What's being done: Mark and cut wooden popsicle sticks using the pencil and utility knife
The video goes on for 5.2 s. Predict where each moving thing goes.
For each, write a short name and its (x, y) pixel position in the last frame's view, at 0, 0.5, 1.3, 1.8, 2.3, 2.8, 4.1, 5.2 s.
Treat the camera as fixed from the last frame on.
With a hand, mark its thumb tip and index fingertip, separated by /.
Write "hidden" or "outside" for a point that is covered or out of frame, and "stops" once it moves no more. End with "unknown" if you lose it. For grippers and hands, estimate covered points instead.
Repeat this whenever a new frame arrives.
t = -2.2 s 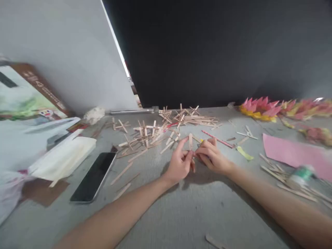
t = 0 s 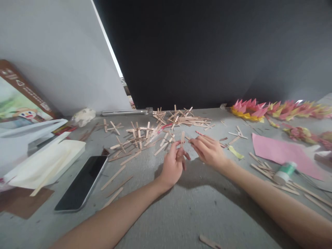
wooden popsicle stick: (182, 142) (185, 144) (185, 149) (184, 149) (178, 142) (186, 144) (188, 145) (190, 146)
left hand: (183, 148)/(185, 146) (186, 148)/(186, 154) (189, 149)/(187, 157) (191, 150)/(188, 148) (183, 143)/(181, 148) (186, 145)/(186, 151) (188, 148)/(187, 153) (190, 149)/(190, 156)

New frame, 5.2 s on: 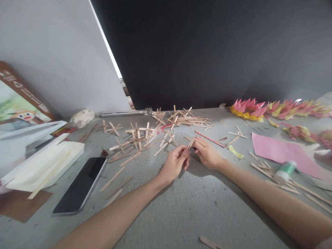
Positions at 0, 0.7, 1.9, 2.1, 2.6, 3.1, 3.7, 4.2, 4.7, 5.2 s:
wooden popsicle stick: (189, 147) (190, 147) (191, 147) (190, 147) (190, 148) (185, 144) (183, 143) (186, 144) (186, 146) (184, 148)
right hand: (194, 151)/(191, 153) (194, 151)/(191, 154) (194, 151)/(191, 154) (194, 151)/(191, 153) (195, 152)/(191, 154) (198, 150)/(192, 151) (196, 150)/(189, 150) (192, 148)/(189, 143) (196, 148)/(189, 147) (192, 152)/(189, 152)

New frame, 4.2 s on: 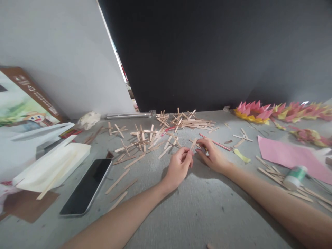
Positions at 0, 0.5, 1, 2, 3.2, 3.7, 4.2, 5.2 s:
right hand: (197, 151)/(195, 146) (201, 151)/(194, 149) (197, 155)/(194, 155) stops

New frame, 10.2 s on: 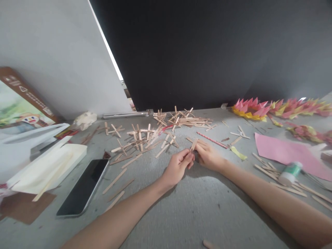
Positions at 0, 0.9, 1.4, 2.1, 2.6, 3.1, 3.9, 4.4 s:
wooden popsicle stick: (192, 147) (192, 148) (194, 148) (185, 143) (186, 145) (183, 142) (181, 143) (180, 141)
yellow and black utility knife: hidden hidden hidden (195, 147) (203, 140) (203, 140) (204, 139) (206, 139)
left hand: (193, 153)/(191, 163) (193, 153)/(190, 163) (195, 154)/(192, 164) (188, 147)/(190, 152) (188, 149)/(185, 153) (185, 146)/(183, 151) (185, 145)/(181, 151) (184, 143)/(182, 145)
right hand: (199, 153)/(193, 155) (198, 152)/(193, 155) (199, 153)/(192, 156) (194, 150)/(191, 149) (196, 143)/(191, 144) (195, 143)/(191, 145) (195, 140)/(192, 144) (201, 138)/(195, 142)

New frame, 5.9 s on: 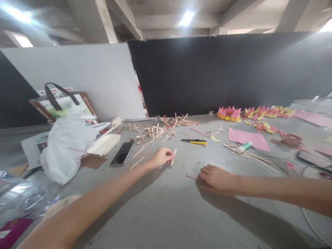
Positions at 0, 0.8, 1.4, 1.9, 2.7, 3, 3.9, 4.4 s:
wooden popsicle stick: (173, 157) (175, 162) (175, 162) (175, 162) (175, 162) (177, 157) (182, 144) (181, 144)
yellow and black utility knife: (195, 142) (195, 142) (195, 142) (195, 142) (190, 141) (190, 134) (193, 129) (193, 129)
red patterned pencil: (198, 132) (198, 132) (198, 132) (198, 131) hidden hidden (189, 134) (195, 134)
wooden popsicle stick: hidden (146, 164) (148, 159) (155, 152) hidden hidden (168, 158) (168, 158)
left hand: (176, 156)/(172, 160) (139, 170)/(142, 164) (144, 162)/(141, 164) (155, 155)/(151, 158) (183, 155)/(186, 151) (182, 152)/(184, 150) (184, 149)/(183, 143) (183, 149)/(183, 142)
right hand: (200, 187)/(203, 182) (207, 142)/(209, 144) (202, 131)/(207, 132) (199, 133)/(201, 131) (193, 140)/(195, 140) (190, 134)/(192, 134) (188, 136)/(187, 135) (190, 129)/(186, 131)

